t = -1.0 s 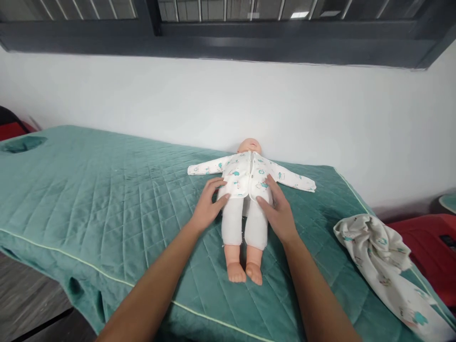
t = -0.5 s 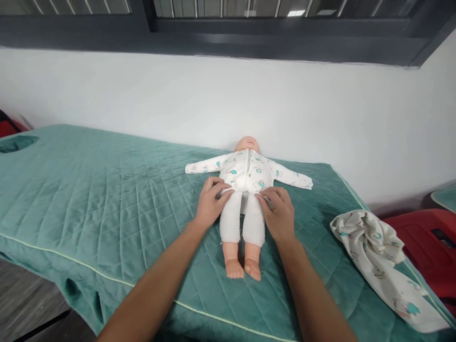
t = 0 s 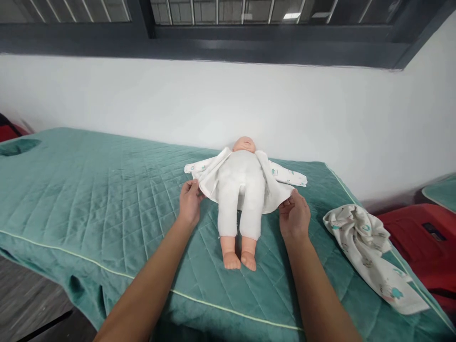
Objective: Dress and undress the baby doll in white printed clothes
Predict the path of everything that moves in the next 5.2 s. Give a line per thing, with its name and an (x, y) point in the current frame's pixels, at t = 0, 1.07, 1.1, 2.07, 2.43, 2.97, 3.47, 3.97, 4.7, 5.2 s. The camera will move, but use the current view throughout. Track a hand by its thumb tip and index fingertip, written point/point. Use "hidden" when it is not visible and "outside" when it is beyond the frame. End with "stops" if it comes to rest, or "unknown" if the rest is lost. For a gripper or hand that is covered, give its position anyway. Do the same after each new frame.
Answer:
white printed baby pants: (366, 247) (366, 247) (363, 244) (243, 255) (203, 252) hidden hidden (225, 285) (227, 268) (225, 275)
white printed baby jacket: (243, 178) (248, 186) stops
left hand: (199, 178)/(199, 184) (213, 204)/(211, 211) (213, 204)/(211, 212) (222, 150)/(200, 153) (172, 104)/(160, 90) unknown
right hand: (293, 187)/(293, 196) (362, 238)/(376, 239) (360, 235)/(374, 237) (274, 172)/(267, 147) (257, 224)/(247, 185) unknown

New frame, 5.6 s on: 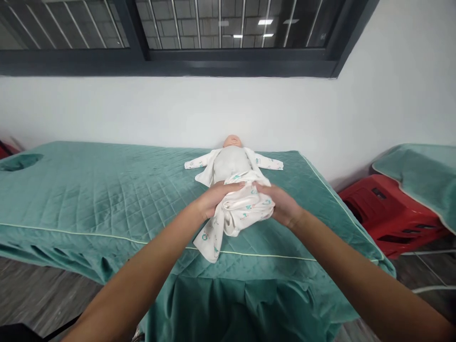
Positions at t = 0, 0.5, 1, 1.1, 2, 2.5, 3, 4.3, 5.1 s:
white printed baby pants: (237, 209) (238, 230) (238, 223) (236, 219) (230, 204) (228, 198) (229, 197) (228, 195) (228, 193)
left hand: (245, 186)/(248, 187) (244, 211)/(240, 213) (253, 204)/(253, 203) (249, 195)/(250, 194) (246, 173)/(238, 177) (235, 168)/(234, 171) (237, 177)/(237, 179) (235, 179)/(236, 174) (227, 175)/(231, 173)
right hand: (251, 186)/(247, 186) (242, 221)/(239, 221) (255, 210)/(247, 211) (255, 205)/(247, 206) (256, 186)/(257, 181) (231, 172)/(233, 174) (236, 165)/(242, 170) (238, 168)/(237, 164) (232, 178)/(232, 170)

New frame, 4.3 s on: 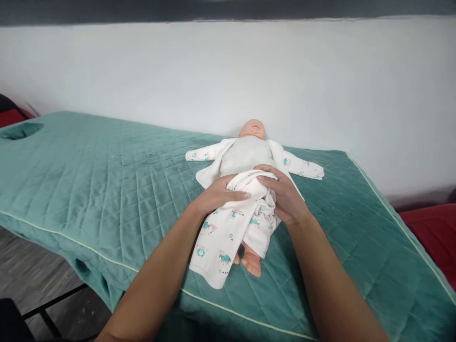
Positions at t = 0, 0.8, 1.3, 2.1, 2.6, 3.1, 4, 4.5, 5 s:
white printed baby pants: (235, 219) (234, 216) (234, 218) (231, 217) (235, 217) (235, 214) (238, 215) (245, 238) (240, 258)
left hand: (250, 195)/(252, 182) (236, 187)/(245, 181) (252, 193)/(254, 184) (242, 184)/(238, 180) (238, 205)/(242, 196) (237, 184)/(243, 181) (234, 178)/(243, 178) (234, 216)/(243, 217) (222, 277)/(229, 256)
right hand: (257, 178)/(255, 169) (245, 195)/(247, 178) (253, 181)/(258, 169) (239, 203)/(238, 191) (248, 182)/(250, 186) (239, 193)/(236, 186) (229, 200)/(225, 182) (235, 214)/(234, 209) (241, 226)/(241, 226)

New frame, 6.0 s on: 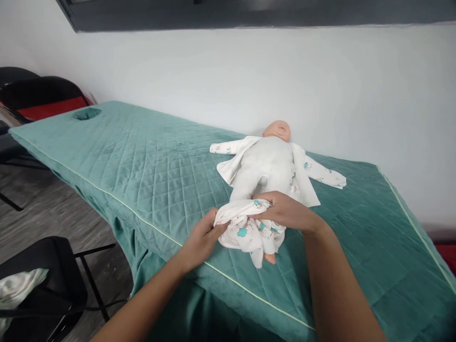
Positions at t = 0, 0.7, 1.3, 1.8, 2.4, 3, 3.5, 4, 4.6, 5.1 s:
white printed baby pants: (248, 228) (238, 223) (243, 224) (245, 220) (244, 213) (242, 217) (245, 216) (247, 217) (248, 215) (248, 213)
left hand: (229, 219)/(229, 225) (228, 190)/(230, 192) (225, 200)/(220, 201) (230, 213)/(224, 221) (226, 185)/(221, 194) (222, 187)/(220, 194) (234, 220)/(226, 231) (237, 225)/(231, 219) (230, 207)/(232, 204) (225, 237)/(221, 223)
right hand: (248, 213)/(251, 215) (247, 209)/(246, 208) (245, 206)/(249, 208) (248, 202)/(241, 191) (254, 195)/(258, 196) (244, 211)/(243, 202) (250, 198)/(247, 201) (248, 205)/(247, 195) (248, 205)/(246, 203) (249, 198)/(246, 197)

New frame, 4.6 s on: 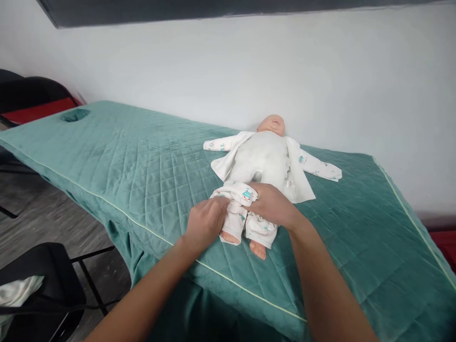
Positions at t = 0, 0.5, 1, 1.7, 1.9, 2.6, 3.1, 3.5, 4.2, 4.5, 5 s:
white printed baby jacket: (264, 161) (264, 161) (264, 161) (264, 161) (265, 160) (263, 160) (263, 163) (263, 159) (261, 154) (256, 144) (256, 144)
left hand: (224, 205)/(227, 202) (219, 236)/(215, 222) (218, 226)/(219, 217) (215, 188)/(216, 189) (228, 156)/(229, 156) (223, 142)/(219, 149) (224, 144)/(223, 147) (247, 151)/(244, 156) (240, 183)/(242, 185) (237, 202)/(238, 203) (240, 191)/(239, 191)
right hand: (242, 202)/(240, 200) (242, 195)/(240, 194) (245, 193)/(239, 189) (245, 189)/(246, 188) (257, 182)/(254, 185) (264, 173)/(259, 176) unknown

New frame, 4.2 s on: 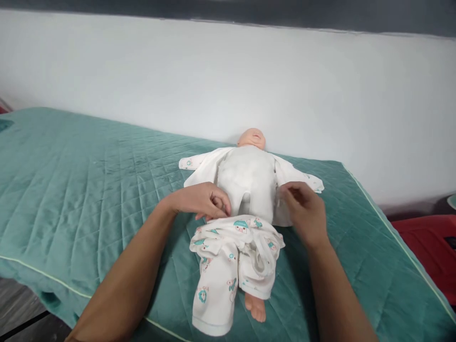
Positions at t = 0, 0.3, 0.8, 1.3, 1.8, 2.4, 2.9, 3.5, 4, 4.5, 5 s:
white printed baby pants: (236, 260) (231, 268) (230, 266) (231, 262) (233, 261) (236, 246) (238, 241) stops
left hand: (226, 217)/(228, 217) (225, 250)/(227, 245) (228, 233)/(227, 231) (230, 233)/(217, 216) (225, 225)/(224, 222) (224, 189)/(215, 191) (224, 182)/(216, 185) (213, 203)/(214, 200) (218, 193)/(217, 194) (221, 196)/(224, 192) (224, 190)/(225, 187)
right hand: (283, 190)/(281, 191) (235, 229)/(242, 236) (236, 244)/(247, 237) (243, 227)/(253, 217) (252, 223)/(256, 215) (262, 203)/(262, 205) (287, 191)/(290, 184) (274, 197)/(278, 191) (268, 201)/(268, 197) unknown

